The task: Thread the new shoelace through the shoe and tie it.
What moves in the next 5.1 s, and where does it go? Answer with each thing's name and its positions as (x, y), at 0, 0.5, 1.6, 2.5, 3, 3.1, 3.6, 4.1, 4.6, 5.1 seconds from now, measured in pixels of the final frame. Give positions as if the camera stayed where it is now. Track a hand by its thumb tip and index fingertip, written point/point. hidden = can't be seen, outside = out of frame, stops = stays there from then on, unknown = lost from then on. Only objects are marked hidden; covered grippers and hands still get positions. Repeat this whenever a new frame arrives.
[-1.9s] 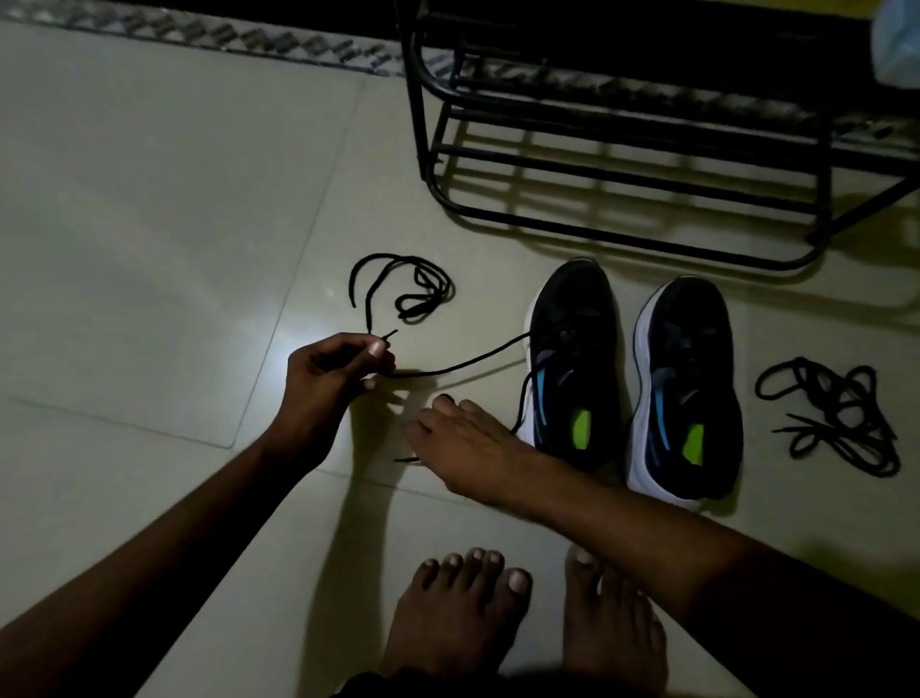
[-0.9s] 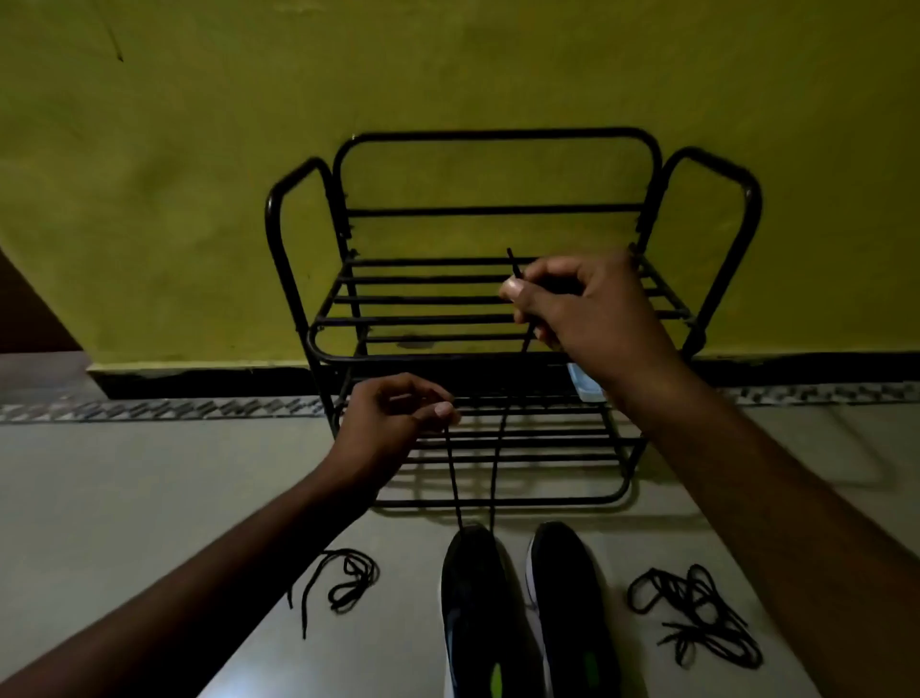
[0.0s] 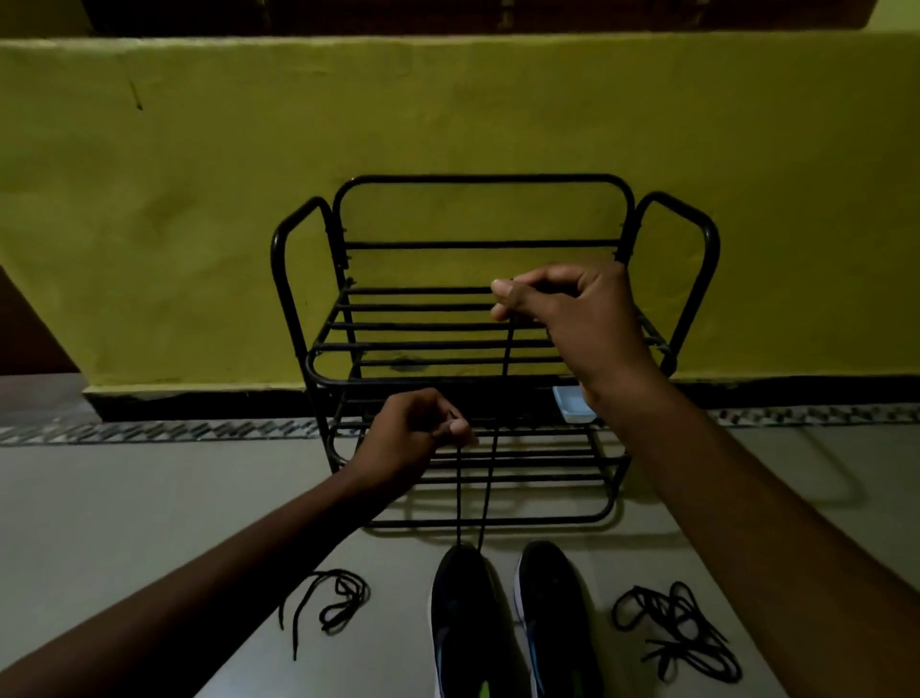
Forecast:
black shoelace: (474, 496) (464, 578) (462, 592) (464, 586) (436, 585) (433, 577) (434, 597) (465, 492) (480, 485) (482, 485)
left hand: (464, 424)/(458, 432) (444, 547)/(448, 545) (462, 580)/(462, 581) (468, 610)/(445, 609) (432, 585)/(426, 593) (425, 583)/(422, 587) (397, 526)/(402, 542) (463, 382)/(464, 381) (470, 368)/(459, 361) (480, 371)/(464, 332)
right hand: (500, 283)/(504, 302) (482, 516)/(496, 527) (466, 617)/(465, 633) (480, 610)/(478, 601) (480, 620)/(480, 601) (475, 623)/(478, 604) (480, 565)/(473, 563) (505, 369)/(496, 366) (500, 368)/(506, 357) (502, 364)/(522, 351)

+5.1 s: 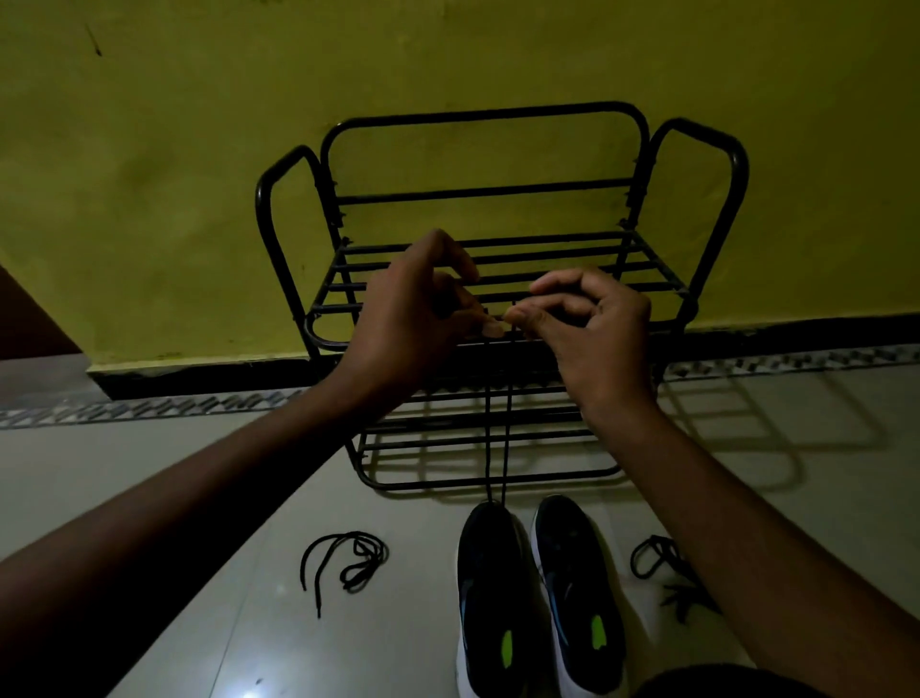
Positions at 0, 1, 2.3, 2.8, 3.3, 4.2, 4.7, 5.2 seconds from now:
black shoelace: (497, 439) (495, 436) (487, 550) (489, 534) (480, 555) (460, 536) (471, 539) (476, 564)
left hand: (490, 318)/(470, 275) (489, 310)/(472, 271) (475, 594)/(465, 588) (490, 604)/(484, 598) (476, 547)/(472, 573) (419, 533)/(410, 520) (460, 507)/(461, 507) (461, 554)/(461, 548)
right hand: (513, 309)/(535, 294) (510, 306)/(530, 293) (501, 518)/(500, 518) (497, 496)/(505, 505) (478, 501)/(470, 499) (508, 485)/(501, 485) (501, 484)/(496, 481) (491, 566)/(486, 556)

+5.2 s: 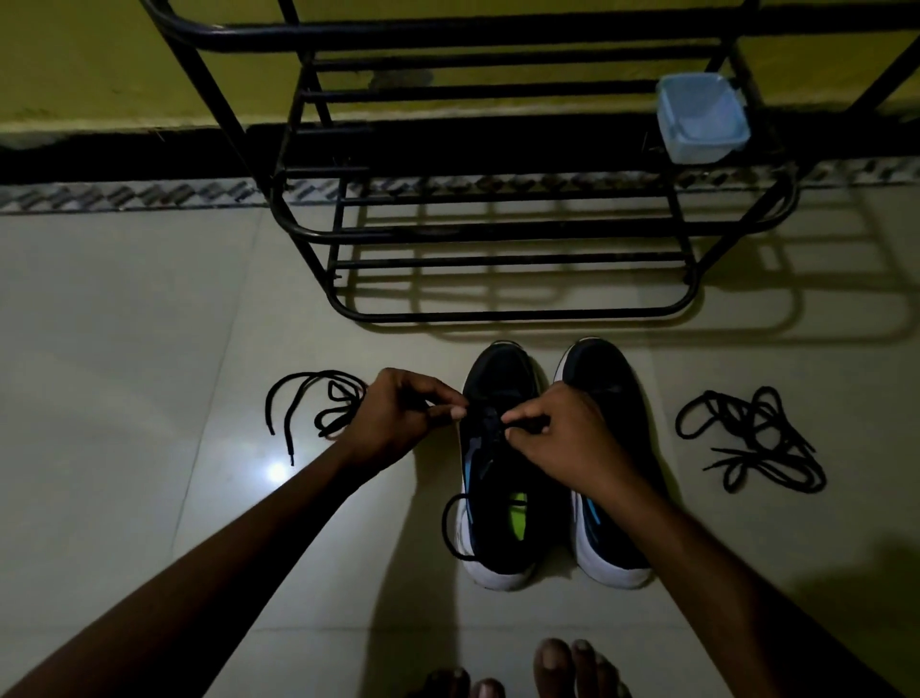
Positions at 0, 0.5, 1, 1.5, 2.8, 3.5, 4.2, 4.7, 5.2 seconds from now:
black shoelace: (486, 425) (486, 427) (486, 424) (487, 425) (487, 423) (496, 434) (517, 420) (518, 427) (497, 444)
left hand: (467, 413)/(467, 405) (478, 417)/(480, 417) (478, 408)/(479, 411) (488, 406)/(482, 404) (476, 415)/(471, 421) (487, 435)/(490, 380) (487, 435)/(491, 385) (491, 439)/(495, 386) (489, 439)/(496, 445)
right hand: (506, 427)/(499, 415) (508, 431)/(494, 411) (508, 423)/(496, 408) (504, 419)/(496, 408) (502, 416)/(492, 409) (539, 427)/(529, 416) (569, 351)/(560, 374) (542, 405)/(547, 419) (518, 435)/(508, 451)

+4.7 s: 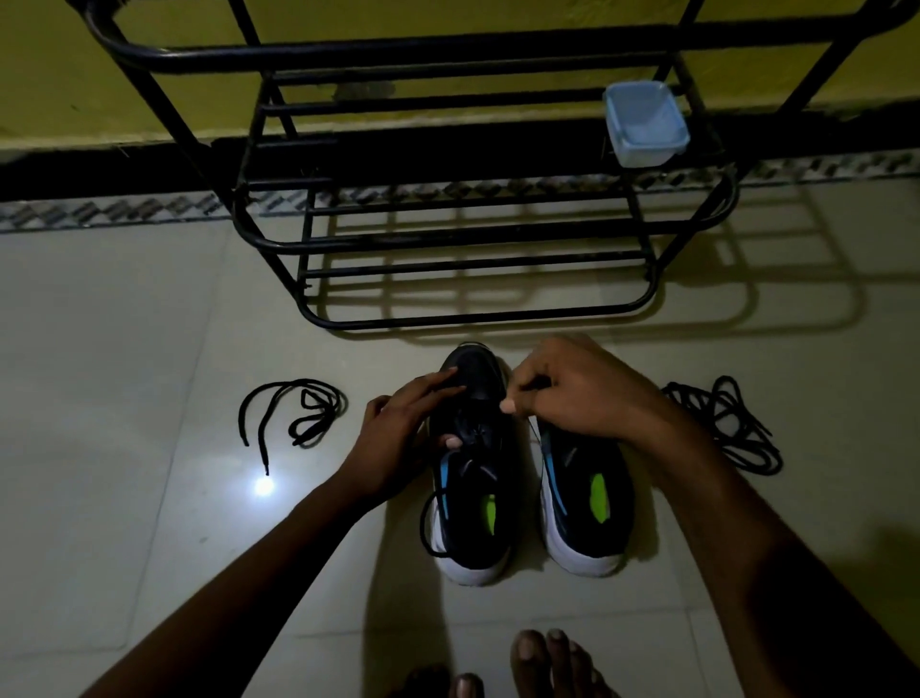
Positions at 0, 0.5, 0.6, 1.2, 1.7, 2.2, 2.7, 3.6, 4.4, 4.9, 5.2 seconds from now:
black shoelace: (482, 425) (461, 442) (449, 455) (422, 456) (466, 431) (449, 411) (477, 391) (477, 417) (476, 421) (471, 412) (436, 419)
left hand: (461, 438)/(464, 387) (456, 438)/(463, 444) (428, 437)/(450, 433) (364, 493)/(387, 488) (409, 432)/(428, 401) (441, 329)/(436, 343) (452, 317)/(451, 297) (471, 420)/(476, 417) (480, 420)/(477, 412) (451, 429)/(468, 422) (381, 375)/(375, 368)
right hand: (504, 402)/(509, 416) (477, 432)/(468, 448) (483, 451)/(467, 474) (458, 503)/(434, 493) (550, 356)/(528, 334) (601, 316)/(580, 330) (533, 395)/(521, 396) (502, 414)/(509, 387) (493, 413)/(489, 395) (479, 440)/(507, 407) (482, 440)/(506, 408)

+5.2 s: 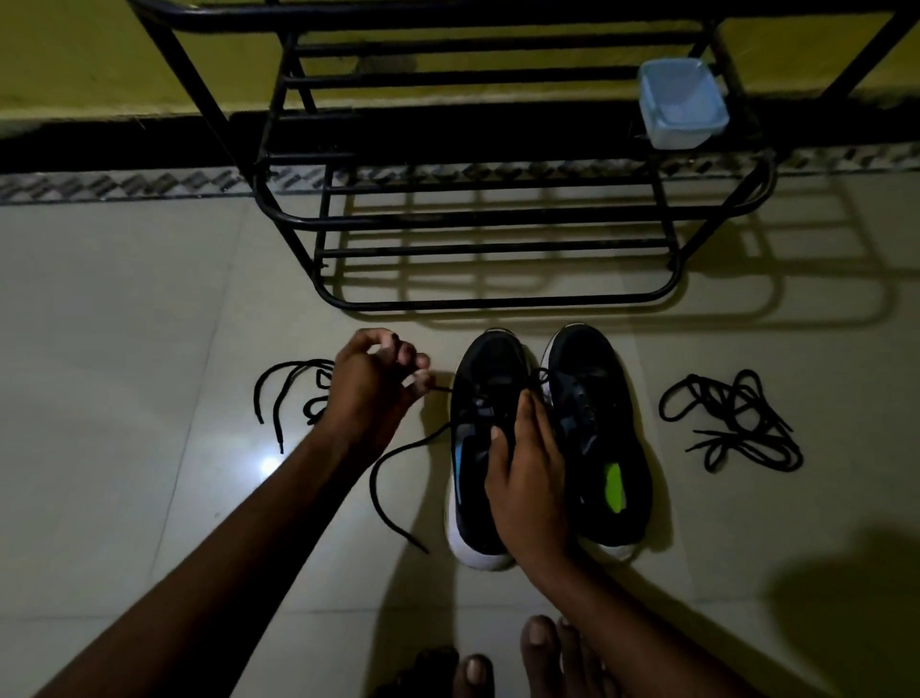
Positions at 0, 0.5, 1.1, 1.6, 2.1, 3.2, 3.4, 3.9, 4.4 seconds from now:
black shoelace: (454, 403) (445, 412) (444, 432) (457, 437) (445, 412) (458, 389) (477, 378) (516, 376) (509, 388)
left hand: (400, 356)/(395, 349) (402, 348)/(402, 380) (440, 481)/(454, 493) (428, 448)/(454, 441) (414, 401)/(426, 396) (441, 365)/(442, 368) (471, 353)/(465, 358) (493, 413)/(488, 412) (500, 424)/(506, 410)
right hand: (501, 425)/(524, 394) (500, 426)/(527, 397) (502, 428)/(498, 396) (505, 471)/(506, 479) (512, 466)/(518, 460) (525, 352)/(513, 350) (484, 397)/(478, 398) (549, 378)/(545, 373) (538, 402)/(529, 408)

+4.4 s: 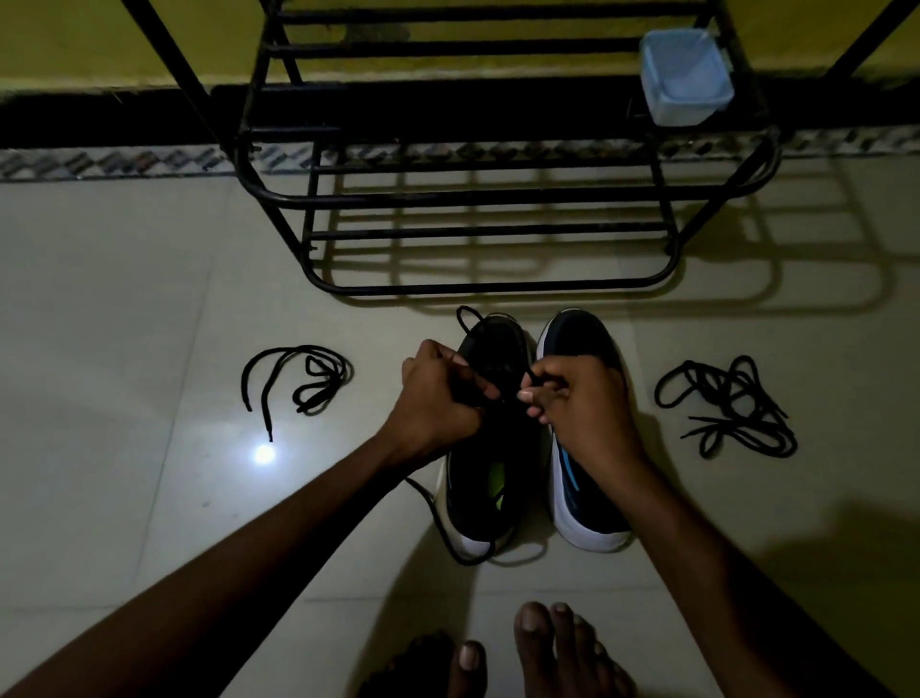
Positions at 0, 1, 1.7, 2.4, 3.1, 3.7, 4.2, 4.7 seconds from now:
black shoelace: (503, 374) (495, 374) (495, 377) (503, 376) (497, 377) (490, 386) (482, 390) (449, 413)
left hand: (494, 410)/(500, 396) (486, 401)/(498, 401) (483, 413)/(493, 406) (491, 433)/(501, 409) (464, 416)/(480, 425) (483, 418)/(482, 402) (479, 407)/(482, 404) (383, 369)/(385, 359)
right hand: (532, 388)/(523, 394) (521, 396)/(515, 404) (516, 402)/(510, 410) (520, 403)/(504, 401) (522, 409)/(506, 406) (524, 412)/(501, 409) (499, 415)/(515, 386) (490, 438)/(501, 422)

